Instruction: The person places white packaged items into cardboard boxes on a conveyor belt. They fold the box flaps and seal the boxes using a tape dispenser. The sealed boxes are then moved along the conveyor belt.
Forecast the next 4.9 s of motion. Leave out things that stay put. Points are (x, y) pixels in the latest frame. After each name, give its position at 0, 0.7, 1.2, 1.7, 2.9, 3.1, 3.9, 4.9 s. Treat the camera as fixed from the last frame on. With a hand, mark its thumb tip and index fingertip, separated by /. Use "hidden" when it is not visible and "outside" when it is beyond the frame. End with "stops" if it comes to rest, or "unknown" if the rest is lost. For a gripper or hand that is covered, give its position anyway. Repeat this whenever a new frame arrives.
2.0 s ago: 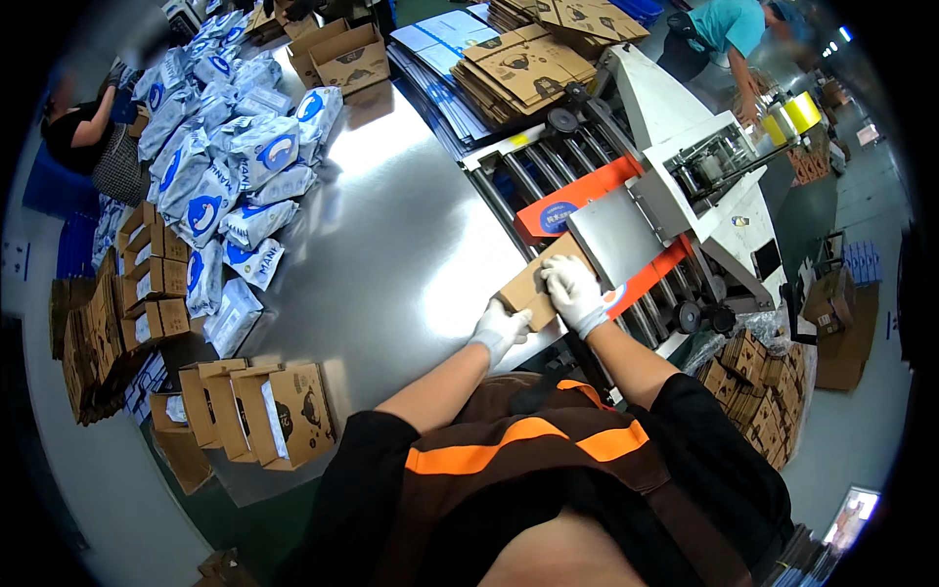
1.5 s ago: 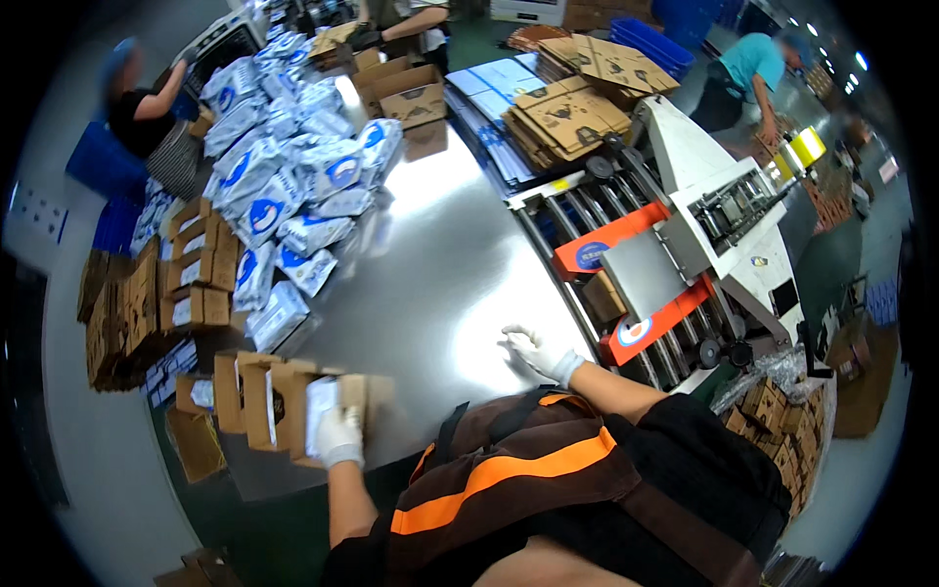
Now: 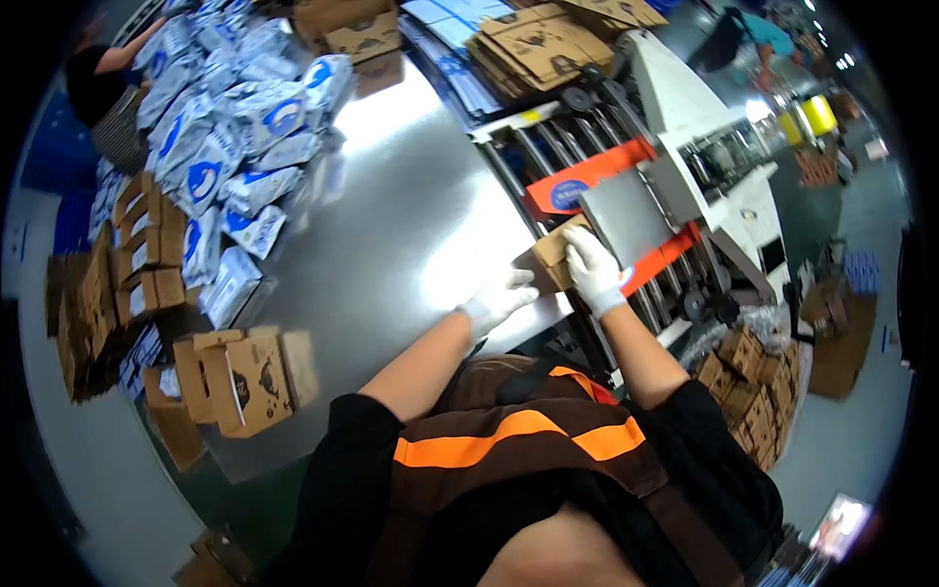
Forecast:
small brown cardboard box: (246, 384) (334, 355) (344, 356) (544, 267) hidden hidden hidden hidden
small brown cardboard box: (198, 374) (198, 374) (198, 374) (198, 374) (300, 353) (304, 347) (553, 249) hidden
left hand: (522, 294)/(511, 269) (346, 378)/(323, 367) (351, 353)/(311, 346) (534, 294)/(502, 276) (318, 379)/(314, 368) (305, 348)/(278, 340) (534, 251)/(519, 247) (245, 298)/(236, 285)
right hand: (570, 252)/(567, 236) (384, 366)/(372, 316) (345, 348)/(324, 315) (556, 269)/(554, 246) (339, 365)/(348, 359) (291, 340)/(276, 306) (570, 254)/(568, 236) (254, 277)/(255, 268)

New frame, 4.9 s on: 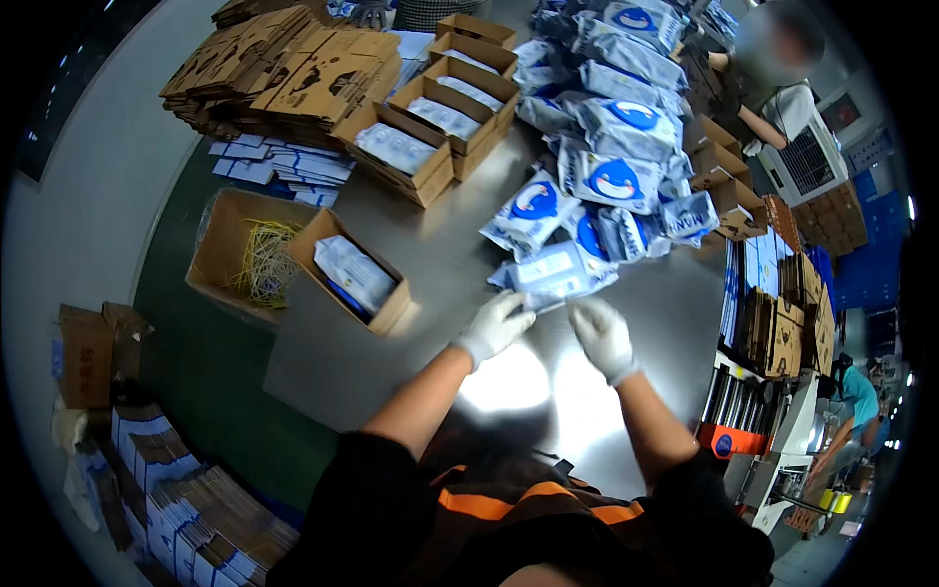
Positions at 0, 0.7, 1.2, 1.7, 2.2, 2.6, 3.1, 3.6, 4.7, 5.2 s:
small brown cardboard box: (349, 271) (370, 189) (274, 381) (556, 359) (534, 325) stops
small brown cardboard box: (396, 153) (396, 153) (323, 382) (599, 394) (593, 381) (593, 381) (593, 381) (593, 381) (593, 381) (636, 410)
small brown cardboard box: (445, 122) (445, 122) (379, 382) (622, 421) (620, 419) (620, 419) (620, 419) (648, 436) (674, 462) hidden
small brown cardboard box: (474, 92) (477, 95) (442, 368) (663, 439) (660, 462) (675, 455) (692, 473) hidden hidden hidden
left hand: (527, 308)/(512, 275) (380, 203)/(345, 194) (278, 411)/(278, 369) (530, 364)/(532, 328) (641, 508)/(628, 477) (660, 462)/(657, 441) (676, 484)/(671, 453) (656, 473)/(661, 461) (671, 471)/(671, 447) (620, 449)/(626, 436)
right hand: (573, 317)/(572, 305) (465, 130)/(472, 126) (411, 410)/(423, 381) (621, 452)/(633, 433) (691, 435)/(694, 427) (685, 460)/(682, 454) (690, 488)/(703, 472) (698, 469)/(696, 463) (697, 487)/(706, 472) (701, 468)/(695, 459)

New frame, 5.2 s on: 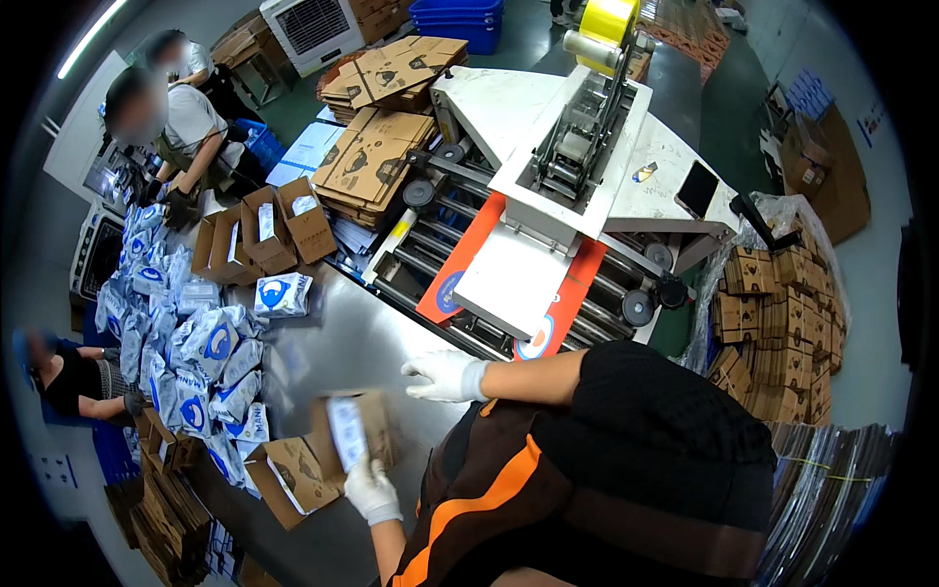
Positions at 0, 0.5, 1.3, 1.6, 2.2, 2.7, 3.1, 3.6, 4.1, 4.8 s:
small brown cardboard box: (291, 480) (291, 480) (291, 480) (291, 480) (291, 480) (294, 476) (390, 447) (405, 425) (436, 412) hidden
small brown cardboard box: (352, 430) (390, 408) (468, 353) (474, 336) hidden hidden hidden hidden hidden hidden
left hand: (375, 463)/(364, 454) (402, 441)/(393, 432) (460, 371)/(450, 362) (442, 361)/(445, 356) (349, 426)/(324, 418) (316, 494)/(310, 496) (391, 483)/(349, 466) (395, 465)/(389, 462) (424, 433)/(408, 431) (368, 431)/(348, 433)
right hand: (410, 390)/(414, 379) (401, 418)/(401, 409) (480, 369)/(471, 357) (779, 212)/(800, 223) (739, 196)/(745, 196) (477, 370)/(467, 358) (408, 457)/(415, 444) (381, 443)/(385, 445) (437, 424)/(420, 396) (335, 346)/(324, 303)

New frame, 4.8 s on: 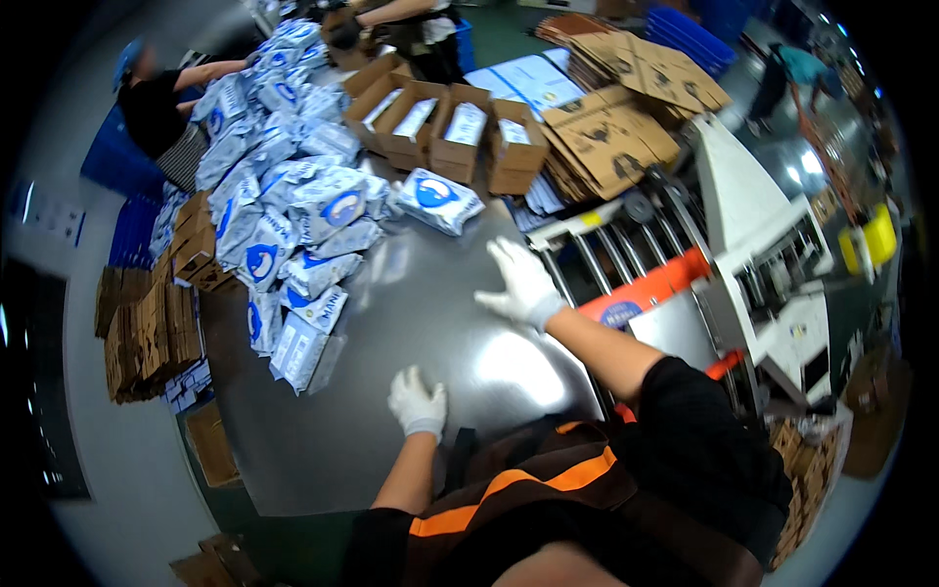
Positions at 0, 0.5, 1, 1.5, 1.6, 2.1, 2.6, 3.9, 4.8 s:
white and blue wipes pack: (439, 200) (431, 259) (280, 329) (288, 332) stops
small brown cardboard box: (516, 147) (516, 147) (516, 147) (516, 147) (516, 147) (468, 183) (462, 182) (440, 422) (447, 435)
small brown cardboard box: (461, 132) (461, 132) (461, 132) (461, 132) (461, 132) (413, 151) (411, 152) (416, 368) (416, 368)
left hand: (443, 386)/(418, 374) (414, 396)/(376, 392) (415, 395)/(380, 389) (438, 266)/(423, 246) (437, 272)/(418, 254) (479, 214)/(438, 180) (466, 192)/(455, 197) (442, 465)/(428, 457) (438, 476)/(429, 473)
right hand: (482, 296)/(496, 246) (441, 271)/(442, 246) (295, 335)/(287, 307) (504, 116)/(471, 97) (479, 128)/(438, 107) (443, 166)/(438, 154) (380, 95)/(367, 85) (556, 383)/(545, 374) (722, 311)/(727, 312)

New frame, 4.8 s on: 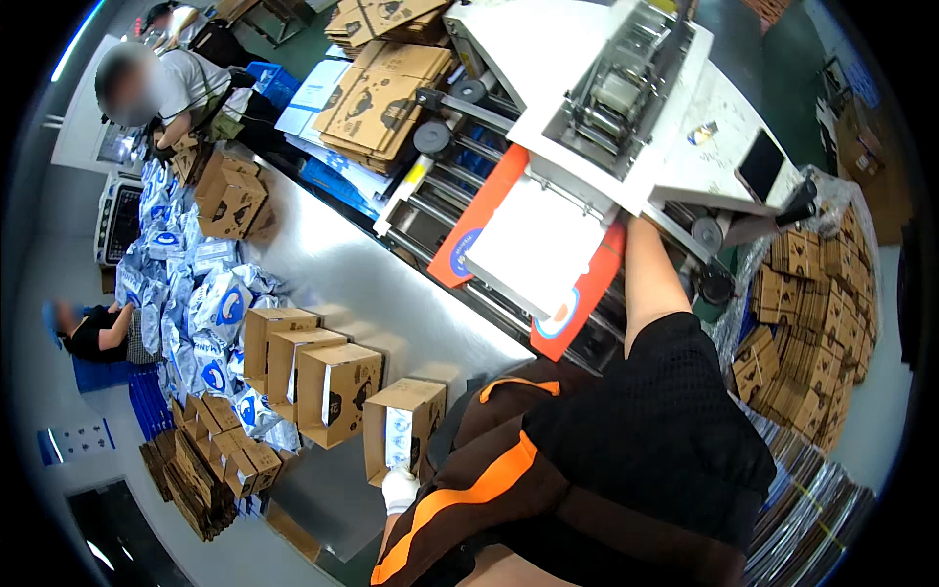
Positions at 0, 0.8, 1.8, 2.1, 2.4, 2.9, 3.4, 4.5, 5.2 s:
small brown cardboard box: (403, 430) (400, 423) (390, 419) (372, 446) (412, 389) (471, 333) hidden hidden hidden
small brown cardboard box: (337, 393) (337, 393) (337, 393) (337, 393) (337, 393) (337, 393) (380, 390) (488, 319) hidden
small brown cardboard box: (298, 371) (298, 371) (298, 371) (298, 371) (298, 371) (298, 371) (298, 371) (298, 371) (395, 378)
left hand: (415, 468)/(411, 467) (407, 474)/(396, 476) (428, 438)/(418, 431) (400, 413)/(379, 412) (421, 393)/(397, 382) (401, 369)/(363, 350) (390, 421)/(362, 412) (443, 342)/(413, 316) (388, 417)/(381, 409)
right hand: (614, 166)/(625, 163) (622, 179)/(634, 174) (412, 406)/(441, 388) (361, 420)/(351, 403) (441, 393)/(418, 374) (483, 346)/(471, 330) (404, 400)/(392, 367) (480, 348)/(472, 318) (401, 411)/(402, 396)

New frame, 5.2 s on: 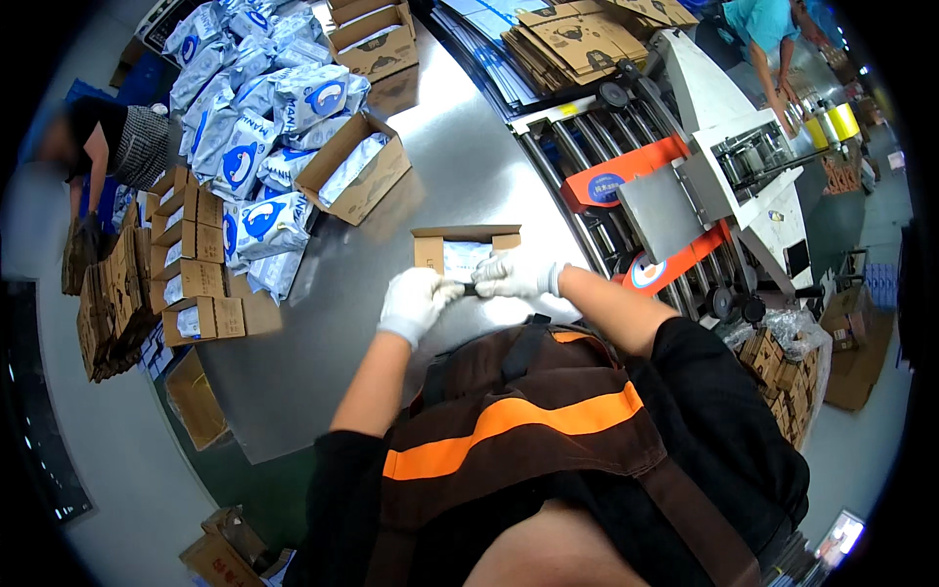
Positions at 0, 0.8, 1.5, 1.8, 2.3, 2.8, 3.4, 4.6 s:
small brown cardboard box: (467, 260) (594, 242) hidden hidden hidden hidden hidden hidden
small brown cardboard box: (354, 169) (354, 169) (389, 207) (394, 217) (365, 221) (372, 217) (377, 213) (391, 205)
left hand: (457, 291)/(449, 280) (571, 252)/(546, 242) (372, 246)/(360, 242) (379, 257)/(366, 252) (345, 262)/(343, 254) (354, 259)/(345, 241) (360, 245)/(349, 224) (542, 288)/(527, 262)
right hand: (481, 288)/(478, 277) (591, 254)/(596, 227) (564, 307)/(560, 299) (692, 281)/(703, 271) (707, 231)/(716, 228) (701, 228)/(708, 226) (687, 242)/(704, 240) (740, 395)/(741, 392)

